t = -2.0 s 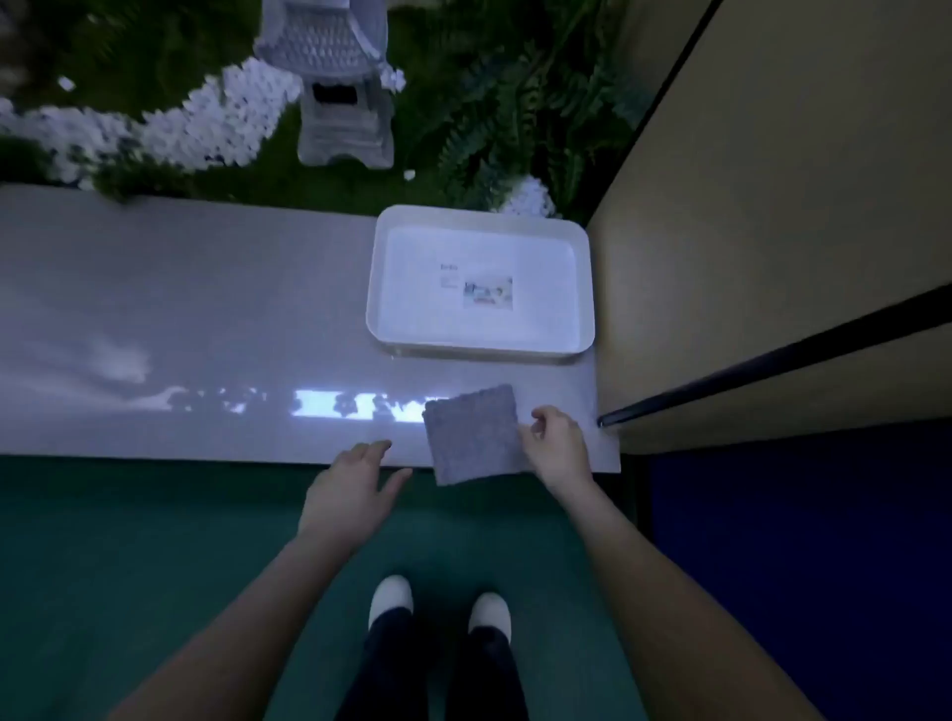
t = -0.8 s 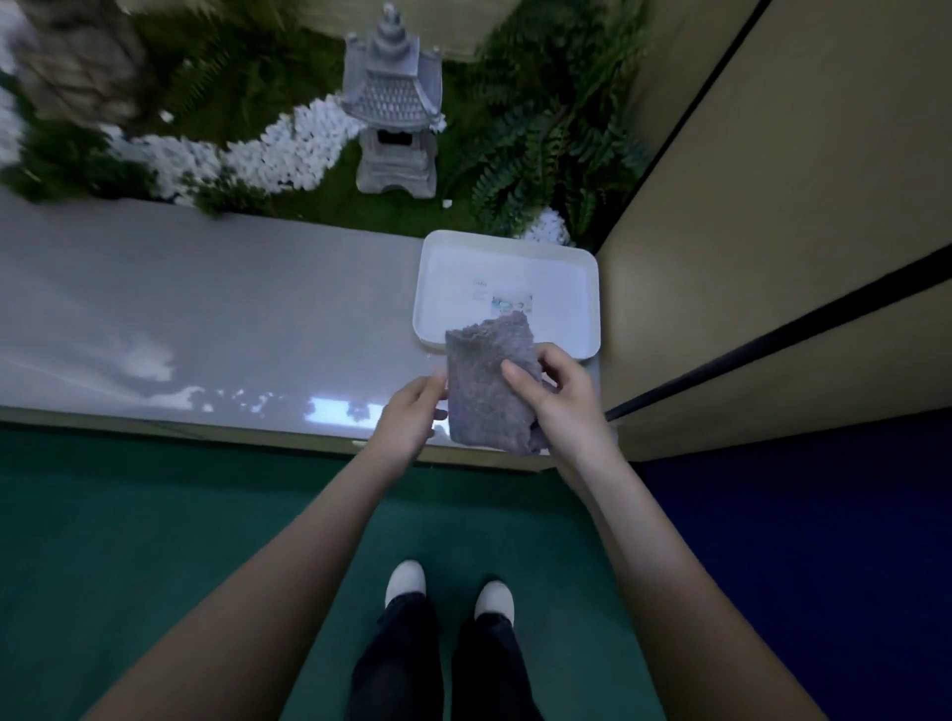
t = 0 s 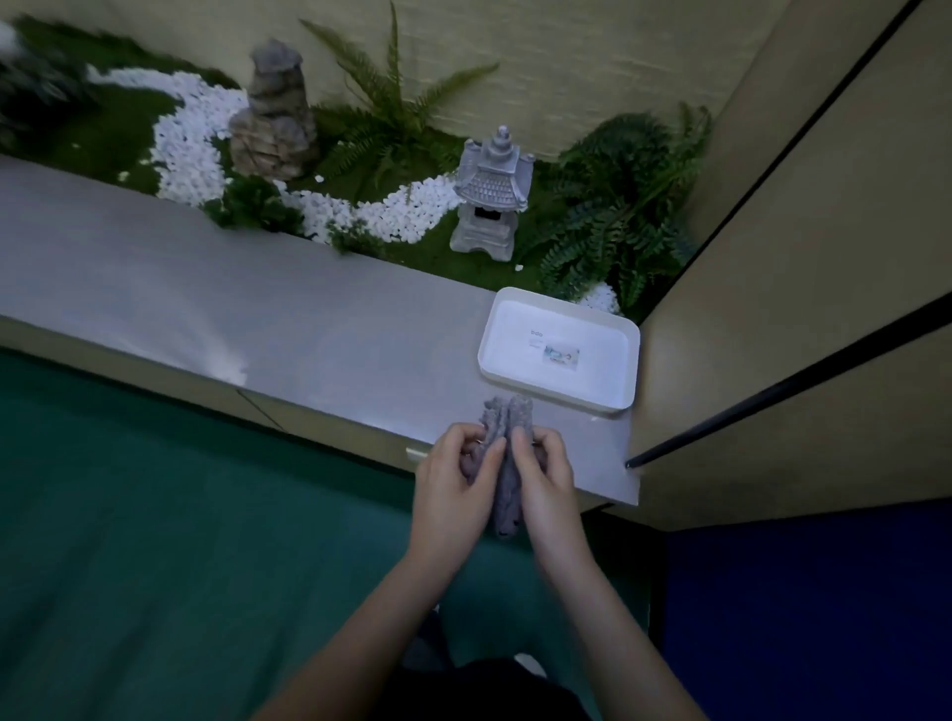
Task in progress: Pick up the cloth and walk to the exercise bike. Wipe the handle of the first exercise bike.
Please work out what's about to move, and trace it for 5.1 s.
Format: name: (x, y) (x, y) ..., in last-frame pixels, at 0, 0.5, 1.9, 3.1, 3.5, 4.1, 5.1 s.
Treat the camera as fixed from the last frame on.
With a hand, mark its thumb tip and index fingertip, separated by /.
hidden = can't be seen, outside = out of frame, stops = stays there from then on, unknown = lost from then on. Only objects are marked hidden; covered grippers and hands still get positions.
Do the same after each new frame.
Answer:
gray cloth: (504, 458) (613, 562) hidden hidden hidden hidden hidden
left hand: (499, 439)/(492, 441) (575, 599)/(561, 567) unknown
right hand: (512, 430)/(507, 438) (607, 525)/(608, 540) unknown

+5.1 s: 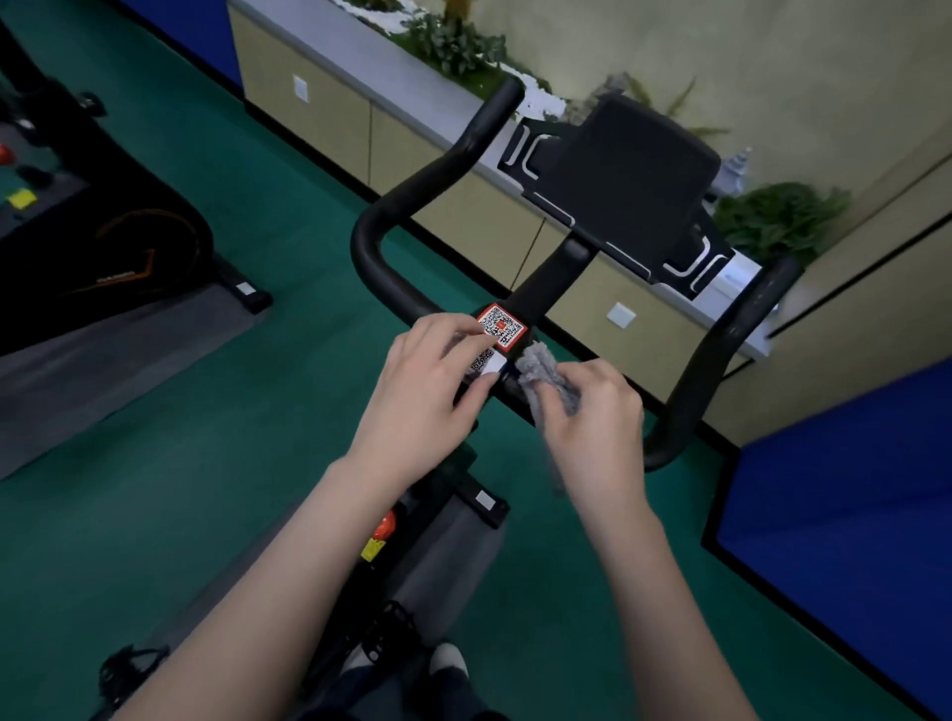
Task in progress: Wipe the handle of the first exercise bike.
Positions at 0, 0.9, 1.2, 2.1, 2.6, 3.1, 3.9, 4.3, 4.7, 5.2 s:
gray cloth: (546, 387) (547, 418) (519, 395) (614, 449) (566, 499) (470, 455) (520, 491) (574, 517) (653, 429) (612, 417)
left hand: (487, 377)/(486, 340) (489, 380)/(489, 344) (472, 366)/(488, 341) (526, 411)/(515, 373) (521, 404)/(515, 372) (511, 385)/(518, 370) (547, 415)/(546, 384) (565, 432)/(551, 395) (571, 431)/(555, 396) (553, 427)/(547, 396)
right hand: (542, 378)/(552, 366) (556, 408)/(562, 391) (523, 398)/(531, 382) (627, 429)/(629, 410) (577, 483)/(587, 467) (494, 423)/(504, 411) (552, 457)/(554, 459) (607, 485)/(610, 478) (652, 435)/(650, 411) (612, 415)/(599, 403)

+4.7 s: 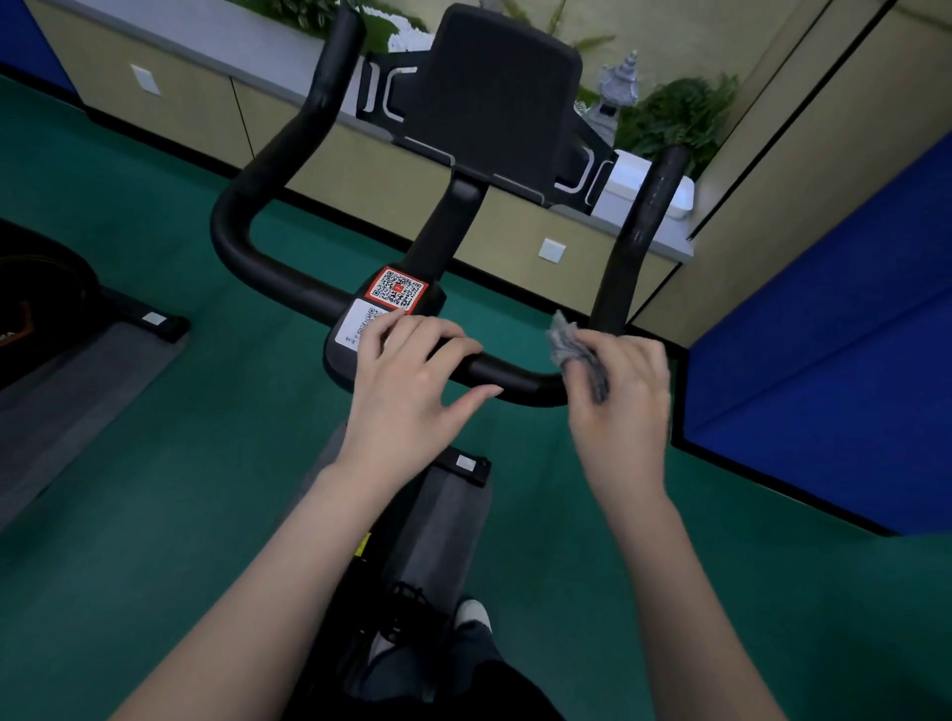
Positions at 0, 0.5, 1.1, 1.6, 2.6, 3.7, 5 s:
gray cloth: (576, 354) (536, 352) (549, 336) (596, 337) (635, 344) (597, 311) (566, 300)
left hand: (497, 378)/(474, 347) (479, 379)/(465, 349) (507, 379)/(483, 351) (548, 388)/(532, 371) (591, 374)/(571, 371) (598, 370)/(578, 364) (590, 365)/(569, 372)
right hand: (576, 361)/(569, 337) (535, 351)/(520, 342) (563, 335)/(544, 324) (606, 342)/(603, 315) (639, 346)/(653, 331) (597, 310)/(578, 299) (567, 297)/(560, 300)

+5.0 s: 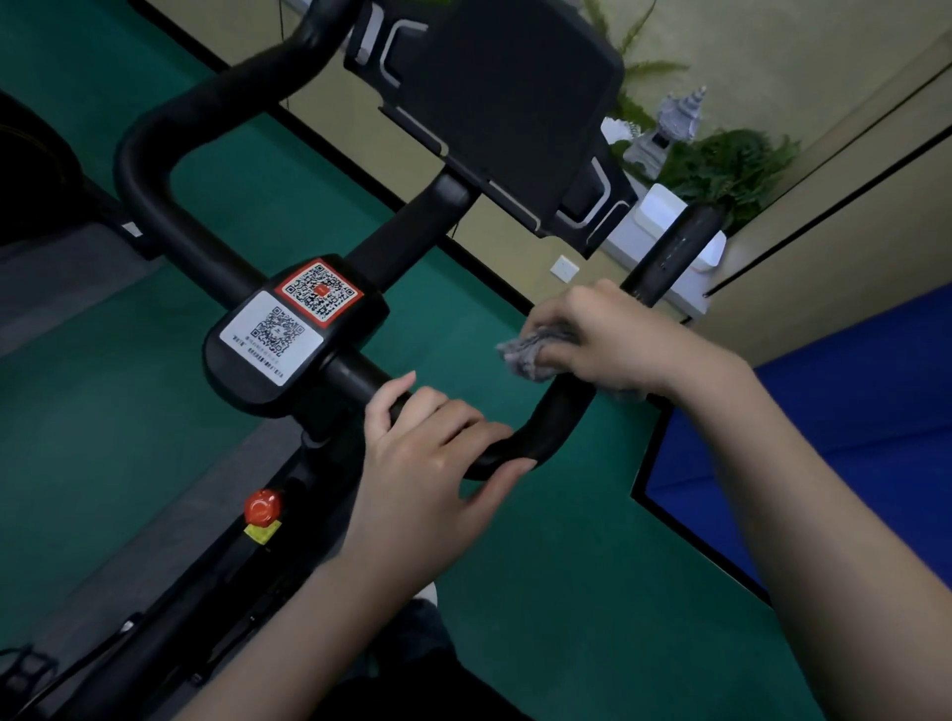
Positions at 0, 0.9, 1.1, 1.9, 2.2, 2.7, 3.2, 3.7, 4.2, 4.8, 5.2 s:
gray cloth: (533, 352) (628, 377) (594, 429) (546, 494) (589, 405) (651, 328) (630, 335) (626, 310) (653, 301) (694, 280) (719, 270)
left hand: (528, 449)/(506, 444) (585, 410)/(569, 377) (581, 413)/(569, 380) (572, 423)/(570, 391) (605, 399)/(588, 356) (594, 389)/(586, 354) (596, 390)/(585, 356) (601, 376)/(588, 342) (613, 354)/(603, 315) (612, 356)/(611, 320) (615, 356)/(613, 320)
right hand: (534, 349)/(526, 350) (628, 375)/(653, 359) (601, 417)/(603, 403) (555, 426)/(541, 408) (606, 371)/(600, 360) (650, 310)/(677, 295) (614, 324)/(624, 305) (616, 315)/(623, 288) (641, 298)/(656, 274) (711, 256)/(725, 244) (728, 248)/(757, 228)

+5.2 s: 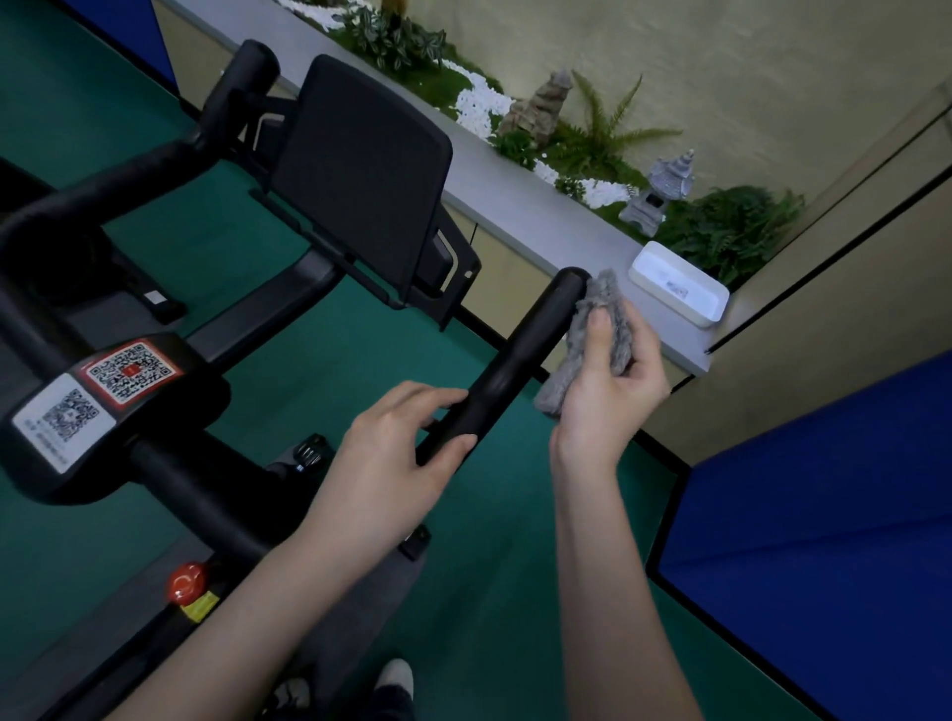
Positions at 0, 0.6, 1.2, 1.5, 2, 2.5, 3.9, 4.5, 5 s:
gray cloth: (589, 339) (564, 255) (500, 317) (469, 365) (460, 374) (531, 267) (480, 487) (487, 463) (519, 591)
left hand: (473, 435)/(475, 394) (473, 436)/(474, 393) (473, 433)/(470, 393) (472, 436)/(455, 399) (470, 440)/(456, 408) (497, 407)/(483, 363) (489, 412)/(499, 355) (457, 451)/(467, 396) (474, 489)/(478, 429)
right hand: (600, 315)/(618, 295) (543, 248)/(537, 249) (478, 317)/(479, 309) (450, 366)/(446, 361) (450, 374)/(447, 377) (522, 262)/(521, 269) (499, 433)/(479, 416) (491, 444)/(500, 431) (529, 572)/(534, 559)

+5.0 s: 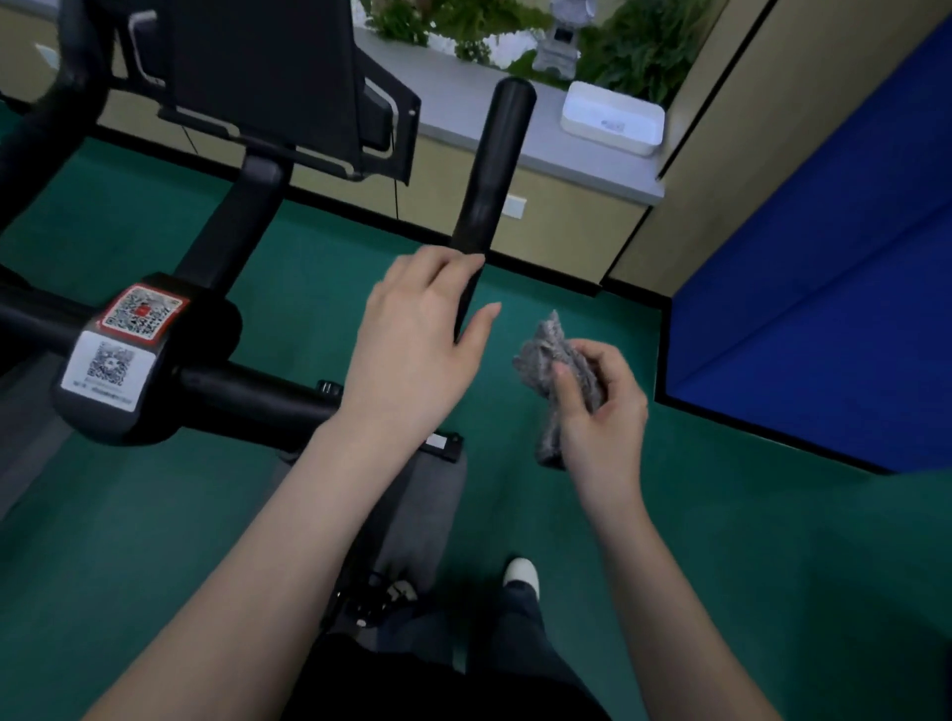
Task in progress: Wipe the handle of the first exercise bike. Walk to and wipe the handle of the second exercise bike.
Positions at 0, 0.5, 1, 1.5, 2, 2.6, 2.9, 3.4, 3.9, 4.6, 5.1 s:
gray cloth: (555, 379) (748, 452) (906, 500) (819, 323) (766, 195) (709, 90) (614, 66) (483, 9) outside outside outside
left hand: (490, 301)/(474, 255) (649, 438)/(628, 393) (704, 457)/(670, 422) (686, 330)/(653, 307) (651, 230)/(618, 216) (629, 141)/(593, 136) (552, 125)/(520, 124) (435, 64)/(404, 68) (315, 42)/(283, 56) (168, 36)/(137, 56) (38, 53)/(5, 83)
right hand: (558, 362)/(559, 350) (750, 439)/(752, 428) (910, 487)/(914, 479) (815, 318)/(821, 307) (767, 186)/(760, 181) (703, 84)/(702, 71) (606, 62)/(602, 51) (477, 3)/outside outside outside outside

